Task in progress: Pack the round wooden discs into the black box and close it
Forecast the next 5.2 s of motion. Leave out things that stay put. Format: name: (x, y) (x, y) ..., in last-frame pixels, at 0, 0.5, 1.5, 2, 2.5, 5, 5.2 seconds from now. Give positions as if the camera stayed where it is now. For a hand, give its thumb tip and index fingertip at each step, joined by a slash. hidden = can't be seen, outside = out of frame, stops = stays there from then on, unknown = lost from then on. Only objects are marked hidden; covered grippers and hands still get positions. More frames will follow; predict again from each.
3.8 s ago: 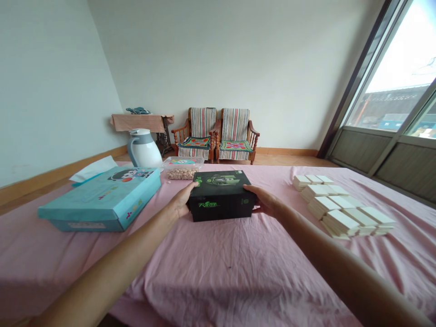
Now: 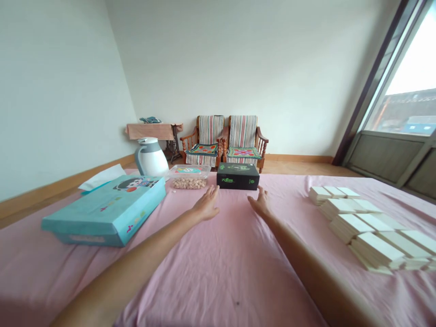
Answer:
light blue cartoon shoebox: (109, 209) (109, 209) (109, 209) (109, 209) hidden (257, 225) (258, 227)
left hand: (218, 210)/(221, 188) (221, 188)/(220, 171) (214, 219)/(220, 191) (95, 192)/(84, 183) unknown
right hand: (250, 197)/(256, 187) (253, 192)/(258, 179) (260, 192)/(261, 187) (254, 208)/(252, 203) (255, 211)/(252, 205) (292, 207)/(294, 210) (262, 222)/(260, 219)

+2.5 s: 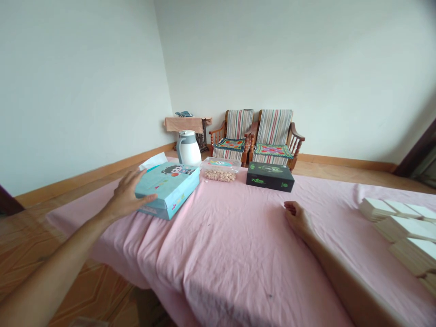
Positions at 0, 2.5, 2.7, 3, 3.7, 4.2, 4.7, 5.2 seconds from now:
light blue cartoon shoebox: hidden (289, 225) (290, 228) (291, 232) (292, 235) stops
flat rectangular wooden tile: hidden hidden (271, 245) (271, 245) (271, 245) (272, 246) (261, 212) (260, 215)
right hand: (287, 212)/(284, 205) (339, 214)/(341, 219) (300, 223)/(297, 220) (295, 253)/(281, 246) (275, 256)/(264, 241) (282, 261)/(277, 247) (262, 214)/(269, 214) (304, 247)/(293, 243)

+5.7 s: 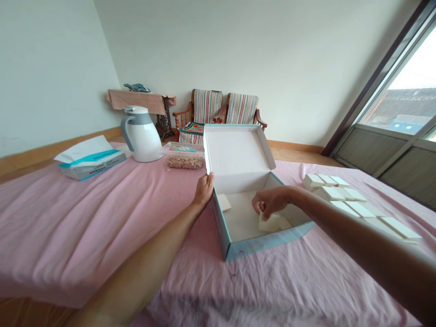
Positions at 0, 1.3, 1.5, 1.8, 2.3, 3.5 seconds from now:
light blue cartoon shoebox: (255, 216) (257, 216) (256, 216) (255, 216) (256, 217) (278, 210)
flat rectangular wooden tile: (270, 223) (261, 208) (229, 198) (226, 202) (223, 198) (252, 192)
left hand: (213, 173)/(211, 185) (214, 173)/(211, 185) (213, 174)/(212, 185) (213, 173)/(212, 185) (214, 174)/(212, 186) (246, 166)/(248, 173)
right hand: (265, 220)/(260, 217) (263, 206)/(261, 204) (235, 193)/(236, 197) (232, 201)/(234, 206) (226, 212)/(229, 217) (358, 249)/(352, 254)

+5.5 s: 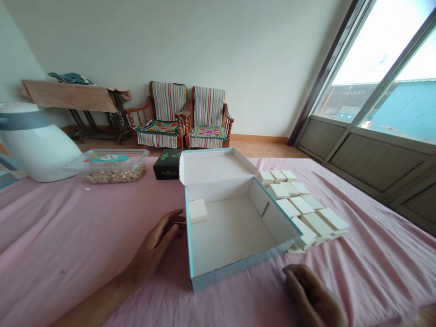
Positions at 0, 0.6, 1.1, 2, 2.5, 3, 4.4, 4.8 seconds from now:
stack of rectangular wooden tiles: (266, 177) (266, 177) (266, 177) (262, 178) (262, 180) (262, 180) (227, 208) (224, 210)
left hand: (178, 224)/(183, 212) (182, 222)/(186, 214) (185, 210)/(190, 217) (182, 206)/(187, 217) (183, 205)/(189, 214) (182, 204)/(189, 213) (182, 211)/(184, 225) (182, 212)/(187, 222)
right hand: (287, 275)/(284, 276) (356, 255)/(347, 241) (313, 201)/(307, 192) (268, 188)/(260, 178) (264, 190)/(256, 175) (264, 190)/(256, 177) (234, 221)/(224, 205) (229, 222)/(222, 207)

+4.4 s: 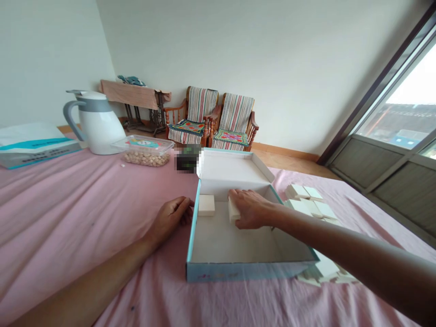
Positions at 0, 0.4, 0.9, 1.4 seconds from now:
stack of rectangular wooden tiles: (235, 209) (231, 211) (235, 210) (227, 204)
left hand: (192, 199)/(192, 213) (192, 200)/(194, 211) (194, 203)/(198, 203) (195, 204)/(198, 202)
right hand: (240, 223)/(233, 205) (235, 224)/(230, 207) (248, 223)/(245, 207) (235, 217)/(235, 210)

